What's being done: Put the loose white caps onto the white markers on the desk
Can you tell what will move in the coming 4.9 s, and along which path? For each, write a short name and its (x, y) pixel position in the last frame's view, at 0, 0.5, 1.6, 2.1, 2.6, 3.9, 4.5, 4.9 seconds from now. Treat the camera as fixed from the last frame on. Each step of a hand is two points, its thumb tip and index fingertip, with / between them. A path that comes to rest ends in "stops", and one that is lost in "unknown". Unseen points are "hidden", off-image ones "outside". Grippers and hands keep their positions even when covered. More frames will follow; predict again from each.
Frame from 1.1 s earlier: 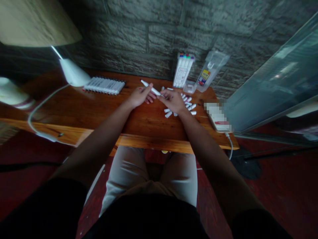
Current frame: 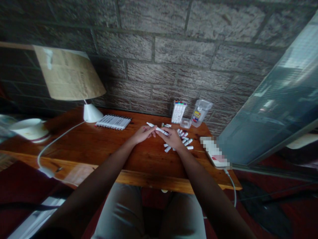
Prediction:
white marker: (157, 128) (158, 130) (156, 125) (152, 122) stops
white marker cap: (166, 133) (166, 134) (162, 130) (161, 127) (164, 131) (164, 131) (166, 132) (168, 135)
left hand: (157, 125)/(155, 136) (157, 124)/(156, 136) (155, 125)/(156, 129) (151, 120)/(151, 123) (147, 120)/(147, 122) (150, 122)/(152, 122) (150, 118)/(149, 125) (151, 118)/(149, 126)
right hand: (157, 132)/(156, 134) (158, 132)/(156, 133) (157, 131)/(157, 131) (158, 129)/(159, 131) (174, 118)/(166, 129) (166, 126)/(166, 123) (166, 134)/(163, 132) (177, 125)/(175, 124)

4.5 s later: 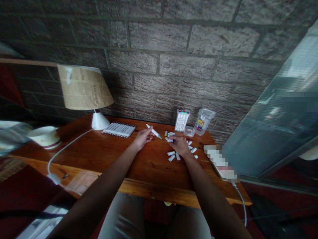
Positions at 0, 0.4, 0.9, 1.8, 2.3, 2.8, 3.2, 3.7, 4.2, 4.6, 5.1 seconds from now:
white marker: (154, 131) (154, 132) (154, 132) (155, 133) (155, 133) (155, 131) (158, 133) (164, 131) (170, 128) (172, 128) (164, 131)
white marker cap: (171, 158) (171, 158) (171, 158) (171, 158) (168, 156) (169, 139) (167, 140) hidden hidden hidden hidden
white marker cap: (171, 153) (171, 153) (171, 153) (171, 153) (168, 149) (161, 144) (157, 142) (157, 142) (157, 141) (166, 142) (166, 142)
left hand: (154, 126)/(153, 133) (155, 127)/(153, 134) (153, 129)/(152, 133) (155, 129)/(153, 134) (155, 128)/(153, 133) (155, 127)/(153, 133) (159, 131)/(158, 136) (161, 136)/(159, 139) (160, 142)/(159, 142) (163, 142)/(162, 142) (162, 135)/(161, 140)
right hand: (170, 142)/(167, 140) (180, 133)/(178, 132) (190, 134)/(188, 132) (183, 134)/(182, 133) (169, 159)/(166, 154) (169, 141)/(168, 139) (166, 141)/(164, 139) (167, 137)/(166, 140) (170, 134)/(169, 136) (171, 134)/(170, 135) (168, 136)/(166, 137)

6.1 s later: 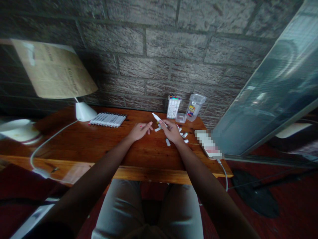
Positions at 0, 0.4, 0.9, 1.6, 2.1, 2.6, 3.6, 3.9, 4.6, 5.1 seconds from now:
white marker: (159, 119) (161, 120) (164, 119) (160, 121) (156, 124) (154, 125) (147, 120) (147, 121) stops
white marker cap: hidden hidden (169, 125) (166, 126) (162, 129) (161, 129) (159, 125) (158, 126) (157, 128) (159, 128)
left hand: (153, 123)/(153, 131) (153, 124)/(152, 132) (153, 124)/(152, 132) (154, 124)/(154, 127) (155, 125)/(154, 128) (154, 123)/(152, 129) (149, 117)/(149, 125) (148, 118)/(149, 124) (151, 118)/(152, 127) (152, 122)/(150, 124)
right hand: (160, 122)/(157, 124) (161, 121)/(159, 124) (163, 120)/(161, 121) (160, 123)/(158, 122) (155, 127)/(153, 127) (155, 127)/(152, 127) (155, 126)/(155, 125) (154, 126)/(154, 127) (156, 125)/(157, 132) (155, 126)/(155, 130)

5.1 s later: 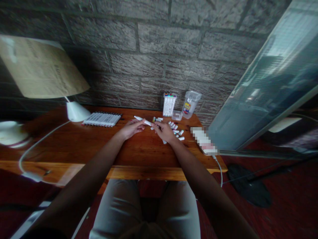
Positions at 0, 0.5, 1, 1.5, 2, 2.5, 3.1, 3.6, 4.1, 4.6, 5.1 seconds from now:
white marker: (144, 121) (146, 122) (147, 124) (154, 119) (157, 120) (157, 120) (155, 122) stops
white marker cap: (155, 127) (157, 127) (158, 128) (161, 125) (162, 125) (163, 124) hidden hidden hidden hidden hidden
left hand: (147, 120)/(146, 122) (148, 123)/(149, 122) (149, 126)/(152, 124) (149, 122)/(149, 123) (150, 125)/(147, 129) stops
right hand: (150, 124)/(151, 129) (150, 126)/(150, 129) (149, 127)/(150, 128) (154, 122)/(153, 120) (155, 121)/(154, 123) (155, 120)/(155, 124) (153, 121)/(154, 126) (153, 122)/(155, 129) (151, 123)/(152, 128) (152, 122)/(153, 128) (153, 121)/(156, 129)

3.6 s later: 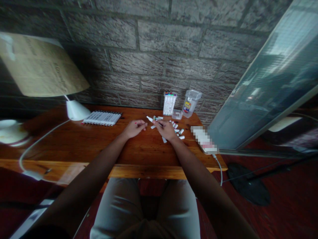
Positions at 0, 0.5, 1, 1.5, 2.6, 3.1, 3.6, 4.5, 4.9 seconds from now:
white marker: (154, 121) (153, 123) (154, 122) (154, 121) (151, 121) (150, 124) (150, 123) (145, 120) (145, 121)
left hand: (148, 124)/(146, 128) (149, 124)/(147, 128) (148, 124)/(147, 128) (148, 124)/(146, 129) (148, 119)/(148, 125) (148, 119)/(147, 128) (149, 120)/(148, 128) (146, 117)/(146, 128) (147, 116)/(147, 129)
right hand: (153, 121)/(155, 128) (151, 122)/(152, 127) (152, 121)/(153, 127) (153, 120)/(156, 128) (152, 125)/(149, 120) (151, 128)/(149, 122) (150, 128)/(148, 123) (149, 128)/(149, 127) (149, 129)/(149, 127)

